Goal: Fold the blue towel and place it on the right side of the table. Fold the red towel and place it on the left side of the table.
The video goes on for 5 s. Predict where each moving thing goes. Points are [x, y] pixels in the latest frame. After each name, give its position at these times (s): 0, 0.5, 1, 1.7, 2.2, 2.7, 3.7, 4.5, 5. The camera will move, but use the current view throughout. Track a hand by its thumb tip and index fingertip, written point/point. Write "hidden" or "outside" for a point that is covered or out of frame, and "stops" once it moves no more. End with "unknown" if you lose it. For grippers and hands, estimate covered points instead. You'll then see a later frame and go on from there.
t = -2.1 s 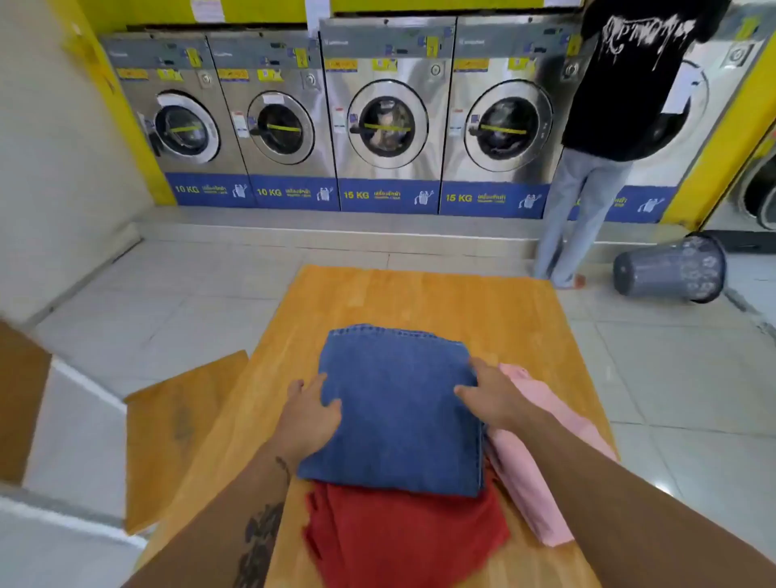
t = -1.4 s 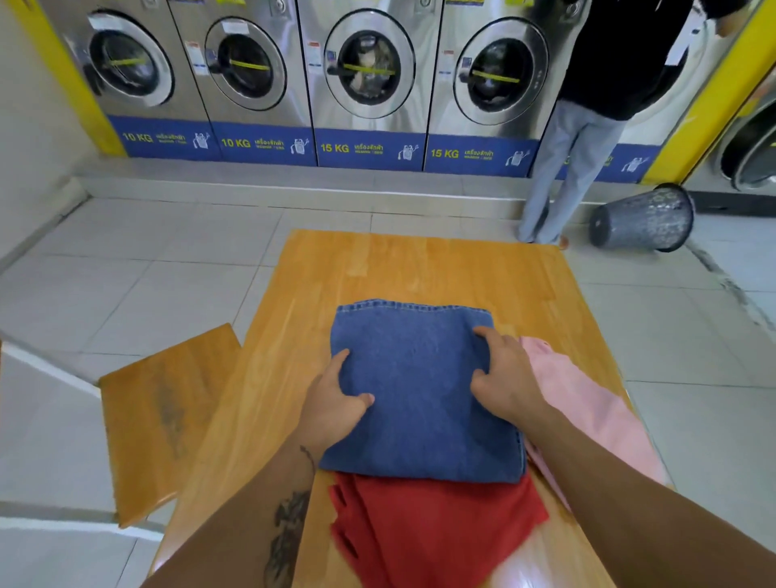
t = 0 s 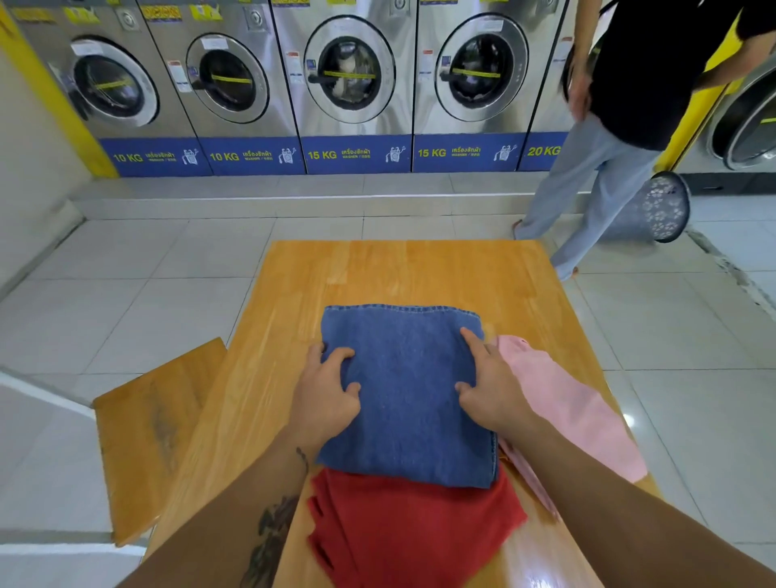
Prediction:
folded blue denim cloth: [409, 394] [437, 305] [491, 255] [485, 284] [488, 282] stops
left hand: [356, 380]/[351, 349] [386, 299]/[377, 267] [461, 248]/[453, 227] [466, 291]/[455, 264] [454, 299]/[447, 281] [371, 307]/[380, 292] [361, 377]/[347, 343] stops
right hand: [460, 382]/[465, 327] [503, 288]/[499, 229] [539, 247]/[536, 210] [506, 291]/[511, 268] [513, 293]/[513, 270] [472, 312]/[477, 284] [427, 363]/[437, 335] [423, 355]/[424, 328] [427, 354]/[433, 324]

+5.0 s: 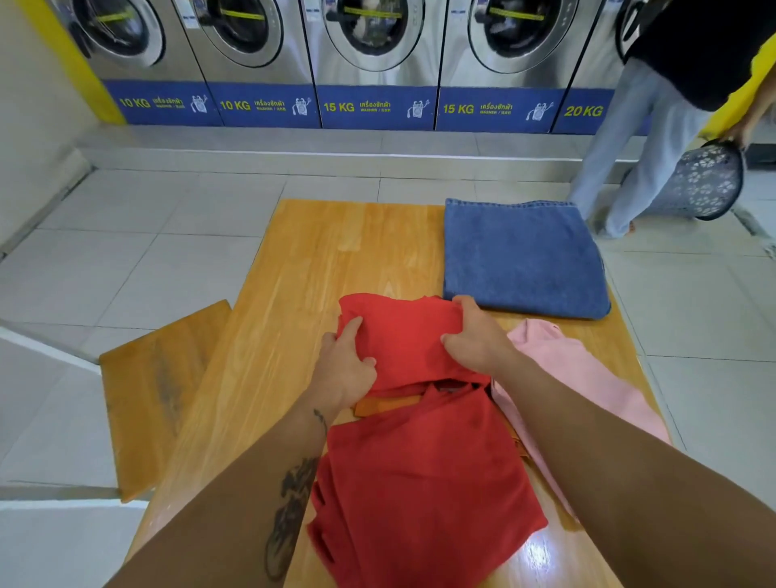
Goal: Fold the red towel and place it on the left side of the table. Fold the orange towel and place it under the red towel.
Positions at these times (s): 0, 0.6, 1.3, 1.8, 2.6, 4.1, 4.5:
small folded red cloth: [407, 342] [400, 345] [391, 336] [345, 252] [325, 225] stops
folded orange cloth: [386, 405] [386, 405] [386, 405] [386, 405] [386, 405] [395, 343] [378, 352]
left hand: [370, 353]/[357, 313] [356, 367]/[354, 330] [362, 346]/[357, 315] [303, 257]/[307, 232] [294, 247]/[294, 222] [363, 324]/[365, 294] [339, 335]/[324, 296]
right hand: [446, 337]/[454, 303] [445, 345]/[454, 311] [433, 332]/[427, 290] [384, 249]/[383, 213] [358, 229]/[365, 216] [437, 334]/[431, 323] [426, 342]/[427, 313]

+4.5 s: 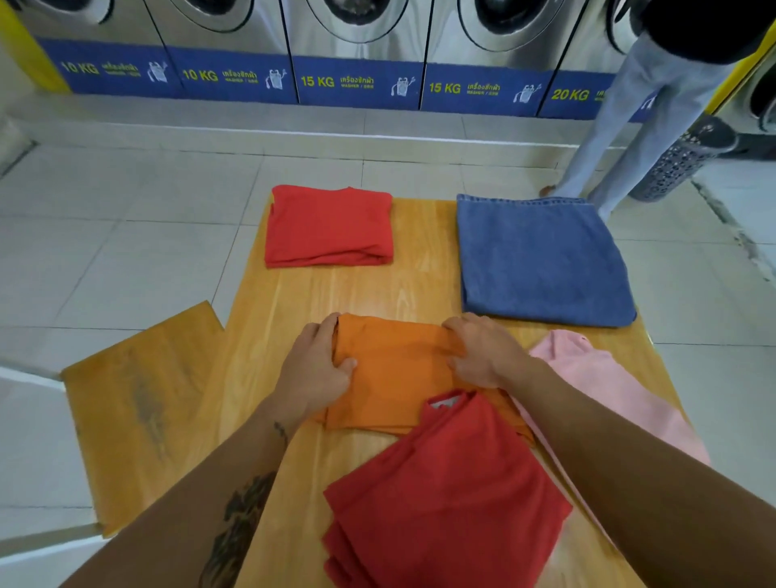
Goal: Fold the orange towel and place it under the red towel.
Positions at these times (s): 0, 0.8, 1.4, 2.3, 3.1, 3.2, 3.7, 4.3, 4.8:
large folded red cloth: [445, 500] [442, 516] [425, 543] [332, 304] [330, 299] [335, 295] [324, 297] stops
left hand: [356, 356]/[334, 311] [410, 517]/[369, 451] [375, 550]/[379, 509] [307, 292]/[303, 257] [312, 283]/[310, 254] [315, 282]/[318, 259] [464, 362]/[475, 351] [488, 424]/[464, 378] [436, 400]/[419, 368]
right hand: [451, 360]/[447, 325] [478, 481]/[494, 406] [469, 489]/[466, 447] [370, 287]/[389, 261] [358, 298]/[366, 273] [376, 297]/[382, 270] [588, 374]/[584, 347] [638, 430]/[631, 397] [547, 395]/[536, 355]

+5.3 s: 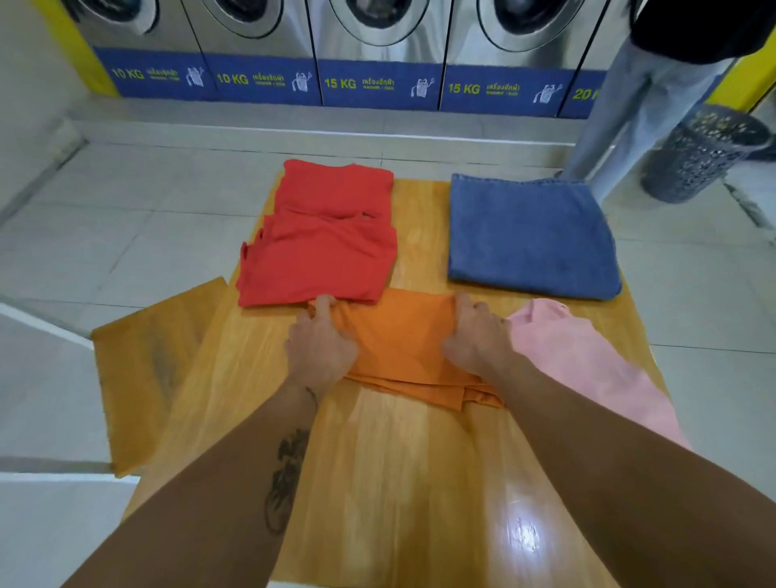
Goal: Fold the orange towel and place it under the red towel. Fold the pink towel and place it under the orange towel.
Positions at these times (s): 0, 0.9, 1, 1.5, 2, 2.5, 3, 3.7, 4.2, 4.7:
folded orange cloth: [400, 343] [299, 368] [292, 367] [302, 358] [303, 349] stops
folded pink cloth: [588, 364] [588, 364] [588, 364] [588, 364] [588, 364] [566, 396] [568, 399] [307, 419] [302, 430] [316, 421]
left hand: [343, 334]/[337, 304] [236, 367]/[228, 330] [234, 378]/[221, 339] [260, 369]/[251, 327] [435, 343]/[449, 325] [533, 349]/[498, 328] [563, 382]/[554, 327] [228, 451]/[177, 390] [183, 450]/[175, 399] [242, 475]/[246, 413]
right hand: [451, 340]/[458, 302] [354, 361]/[359, 311] [335, 374]/[345, 323] [347, 375]/[356, 332] [585, 406]/[606, 365] [661, 447]/[674, 434] [660, 430]/[666, 400] [359, 425]/[345, 377] [315, 463]/[332, 393] [295, 479]/[320, 413]

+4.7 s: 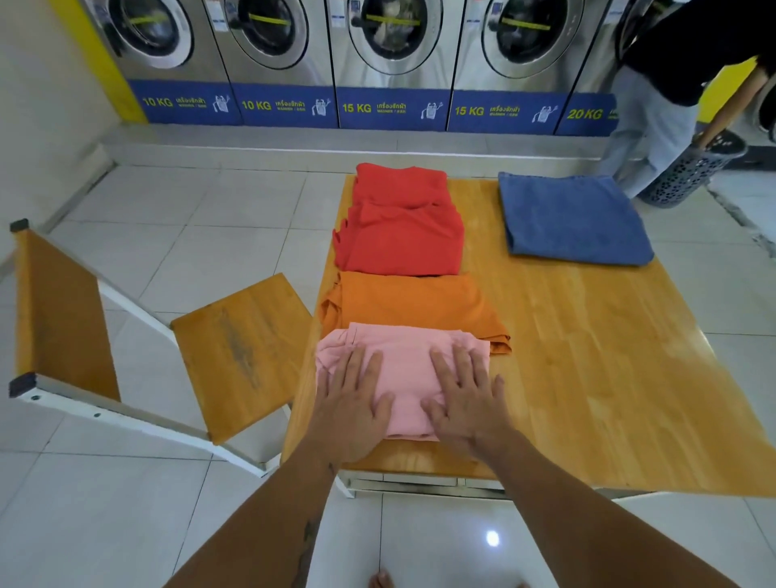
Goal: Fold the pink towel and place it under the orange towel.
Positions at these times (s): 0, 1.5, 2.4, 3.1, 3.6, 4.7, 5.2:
large folded red cloth: [399, 239] [399, 239] [399, 239] [399, 239] [399, 239] [368, 280] [372, 241]
folded orange cloth: [410, 306] [413, 299] [413, 287] [416, 220] [410, 239] [407, 249] [408, 209]
folded pink cloth: [404, 378] [403, 403] stops
left hand: [386, 394]/[375, 352] [358, 293]/[352, 269] [369, 269]/[372, 237] [366, 193]/[363, 163] [373, 219]/[362, 202] [372, 225]/[359, 202] [374, 186]/[368, 157]
right hand: [427, 397]/[436, 349] [465, 304]/[468, 278] [462, 271]/[449, 243] [467, 198]/[463, 172] [445, 223]/[447, 196] [440, 230]/[443, 209] [448, 197]/[447, 168]

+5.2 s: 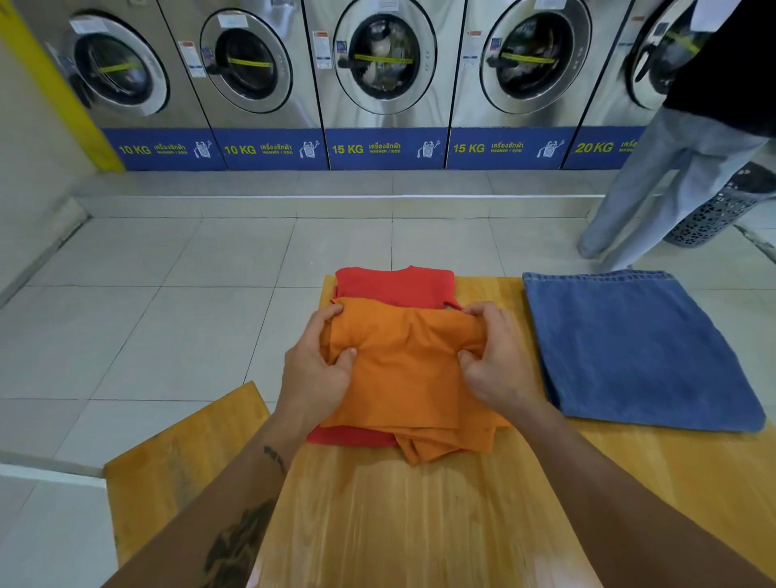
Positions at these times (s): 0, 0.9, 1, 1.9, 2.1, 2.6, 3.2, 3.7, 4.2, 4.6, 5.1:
large folded red cloth: [352, 435] [370, 351] stops
folded orange cloth: [406, 372] [400, 303] [401, 306] [402, 300] stops
folded pink cloth: outside outside outside outside outside outside outside [414, 395] [402, 301] [398, 310] [394, 305]
left hand: [354, 346]/[344, 304] [386, 290]/[377, 268] [384, 295]/[375, 274] [348, 369]/[354, 341] [326, 487]/[340, 450] outside outside [346, 368]/[378, 343] [365, 256]/[357, 231] [379, 291]/[379, 268] [336, 284]/[340, 274]
right hand: [464, 353]/[461, 312] [408, 295]/[408, 266] [409, 298]/[409, 269] [427, 361]/[427, 327] [450, 464]/[446, 423] outside outside [489, 376]/[477, 345] [447, 260]/[448, 231] [423, 289]/[421, 260] [433, 287]/[438, 257]

